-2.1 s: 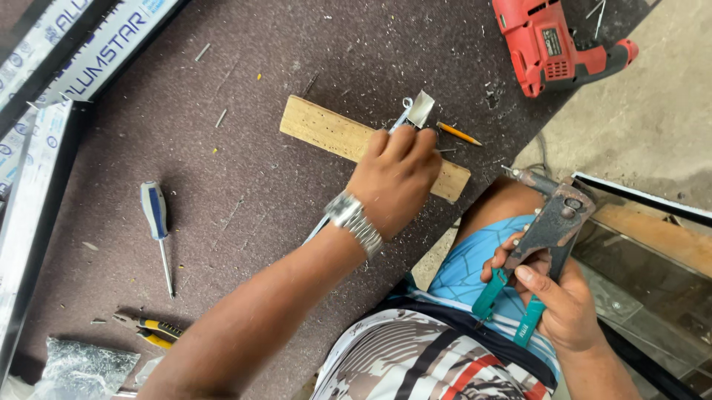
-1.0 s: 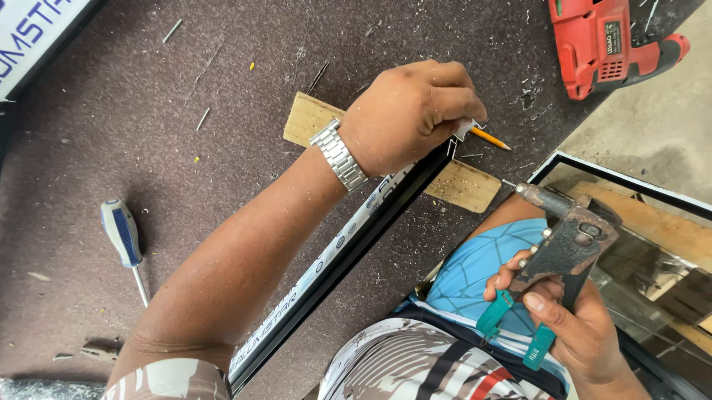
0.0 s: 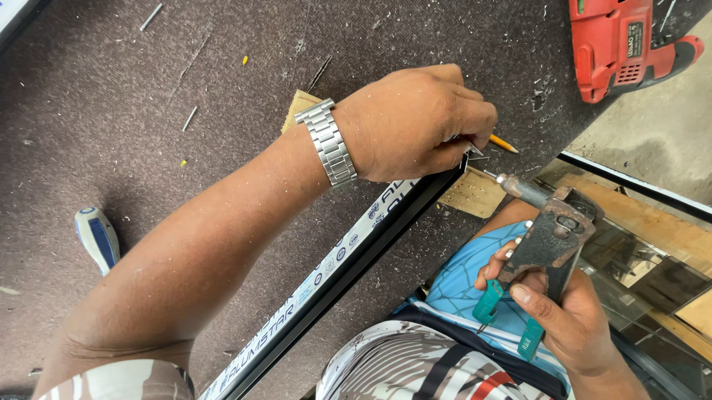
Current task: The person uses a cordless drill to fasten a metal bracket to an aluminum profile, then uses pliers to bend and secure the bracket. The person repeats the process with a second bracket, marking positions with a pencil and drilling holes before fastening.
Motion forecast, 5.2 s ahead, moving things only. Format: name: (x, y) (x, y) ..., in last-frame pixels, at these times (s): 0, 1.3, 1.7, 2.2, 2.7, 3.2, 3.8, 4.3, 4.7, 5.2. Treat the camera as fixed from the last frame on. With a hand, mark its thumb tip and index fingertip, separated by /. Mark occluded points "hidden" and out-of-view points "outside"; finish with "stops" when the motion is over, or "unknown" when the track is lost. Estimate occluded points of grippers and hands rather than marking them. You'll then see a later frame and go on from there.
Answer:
hand rivet gun with teal grips: (545, 253) (497, 252) (483, 240) (484, 249) (510, 250) (574, 181) (570, 177) (590, 181) (570, 218) (552, 238)
black aluminum profile with white film: (334, 278) (343, 266) (343, 263) (339, 266) (332, 268) (344, 267) (346, 270) (342, 274) (338, 266) (342, 266)
left hand: (460, 149)/(467, 140) (444, 161)/(472, 143) (437, 155)/(456, 136) (431, 158)/(447, 138) (432, 158)/(452, 139) (445, 169)/(494, 127) (446, 167)/(485, 131) (448, 172)/(475, 146) (438, 167)/(459, 144) (439, 165)/(460, 143)
right hand: (520, 290)/(506, 254) (475, 282)/(466, 254) (457, 274)/(454, 245) (459, 281)/(457, 249) (484, 285)/(487, 265) (576, 222)/(538, 202) (580, 218)/(541, 201) (595, 225)/(538, 211) (572, 266)/(526, 236) (530, 284)/(523, 249)

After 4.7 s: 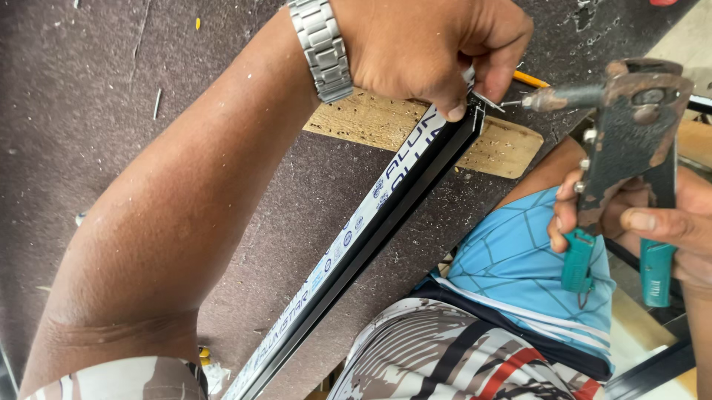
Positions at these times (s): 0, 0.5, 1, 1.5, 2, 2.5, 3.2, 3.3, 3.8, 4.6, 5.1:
hand rivet gun with teal grips: (629, 164) (604, 192) (686, 181) outside (582, 207) (499, 202) (394, 225) (392, 227) (378, 234) (348, 229) (330, 212)
black aluminum profile with white film: (350, 244) (355, 244) (378, 249) (397, 246) (392, 246) (363, 245) (346, 235) (347, 234) (333, 246) (336, 230) (338, 243)
left hand: (455, 121)/(479, 90) (456, 119)/(481, 89) (505, 115)/(538, 79) (528, 114)/(562, 76) (523, 109)/(552, 75) (497, 103)/(517, 74) (430, 128)/(453, 110) (432, 131)/(450, 116) (421, 126)/(438, 120) (360, 294)/(326, 256) (316, 269)/(297, 222)
right hand: (630, 222)/(572, 189) (576, 247)/(567, 207) (658, 240)/(650, 203) (692, 248)/(688, 204) (545, 242)/(541, 204) (454, 218)/(449, 194) (454, 179)/(483, 118) (458, 150)/(476, 97) (440, 140)/(441, 119) (414, 138)/(408, 135) (398, 140)/(390, 138)

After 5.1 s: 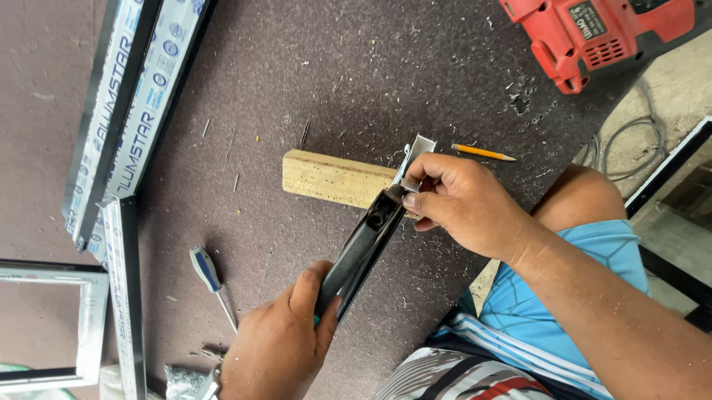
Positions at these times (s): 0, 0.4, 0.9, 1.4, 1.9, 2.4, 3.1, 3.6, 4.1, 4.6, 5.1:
hand rivet gun with teal grips: (354, 258) (350, 260) (352, 282) (338, 297) (347, 286) (352, 281) (346, 285) (351, 282) (355, 283) (348, 284) (360, 280)
black aluminum profile with white film: (356, 283) (349, 293) (346, 301) (334, 308) (339, 306) (355, 284) (341, 303) (343, 302) (347, 297) (343, 300) (344, 303)
left hand: (337, 303)/(329, 264) (325, 305)/(325, 240) (316, 331)/(326, 264) (313, 361)/(311, 275) (344, 364)/(323, 285) (350, 332)/(330, 301) (334, 360)/(312, 315) (348, 349)/(334, 304) (347, 337)/(316, 301) (356, 338)/(333, 279) (355, 339)/(337, 293)
right hand: (408, 201)/(404, 199) (386, 236)/(404, 201) (367, 257)/(408, 198) (370, 252)/(402, 211) (371, 245)/(395, 201) (369, 248)/(403, 196) (370, 254)/(404, 208) (370, 257)/(406, 205) (374, 258)/(411, 207) (366, 257)/(409, 201) (377, 250)/(405, 197)

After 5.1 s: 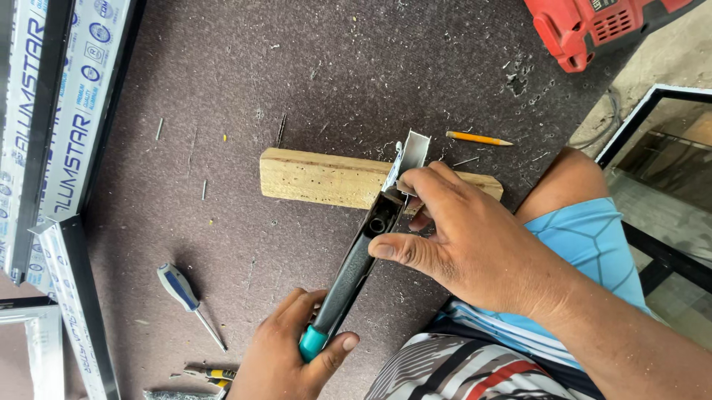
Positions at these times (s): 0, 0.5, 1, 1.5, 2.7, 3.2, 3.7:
hand rivet gun with teal grips: (350, 278) (348, 277) (346, 281) (353, 274) (355, 276) (357, 268) (263, 240)
left hand: (354, 340)/(328, 293) (341, 329)/(308, 317) (344, 362)/(332, 305) (366, 344)/(334, 306) (361, 346)/(332, 297) (370, 314)/(333, 300) (285, 283)/(250, 284)
right hand: (377, 253)/(394, 188) (377, 256)/(411, 181) (371, 258)/(409, 188) (379, 254)/(410, 187) (385, 253)/(408, 182) (385, 247)/(409, 182) (429, 220)/(417, 167)

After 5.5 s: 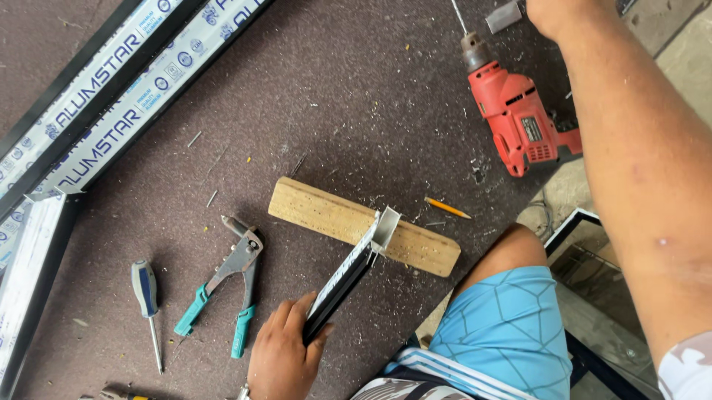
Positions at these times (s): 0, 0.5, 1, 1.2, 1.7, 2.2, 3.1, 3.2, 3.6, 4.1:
black aluminum profile with white film: (334, 292) (337, 300) (281, 301) (260, 328) stops
red electric drill: (515, 117) (515, 117) (515, 117) (515, 117) (515, 117) (537, 186) (584, 333) (583, 330) (580, 330) (553, 335)
small metal angle bracket: hidden hidden (433, 147) (420, 254) (425, 246) (431, 244) (450, 235) stops
left hand: (329, 329)/(312, 292) (334, 338)/(317, 299) (297, 309)/(277, 279) (313, 314)/(290, 281) (427, 259)/(417, 189) (430, 254)/(433, 192) (439, 248)/(438, 192) stops

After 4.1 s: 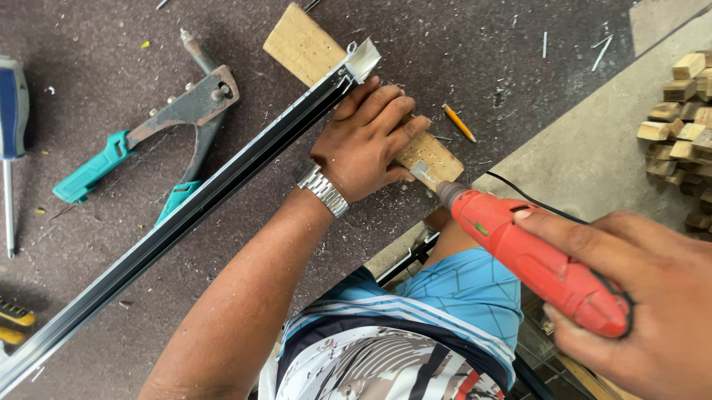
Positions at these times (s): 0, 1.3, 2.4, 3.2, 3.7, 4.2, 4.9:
red electric drill: (534, 258) (510, 236) (549, 223) (543, 224) (510, 226) (504, 222) (577, 254)
right hand: (550, 306)/(532, 217) (560, 296)/(488, 223) (576, 274)/(547, 184) (566, 272)/(532, 180) (547, 264)/(496, 179) (530, 269)/(476, 187) (580, 287)/(551, 195)

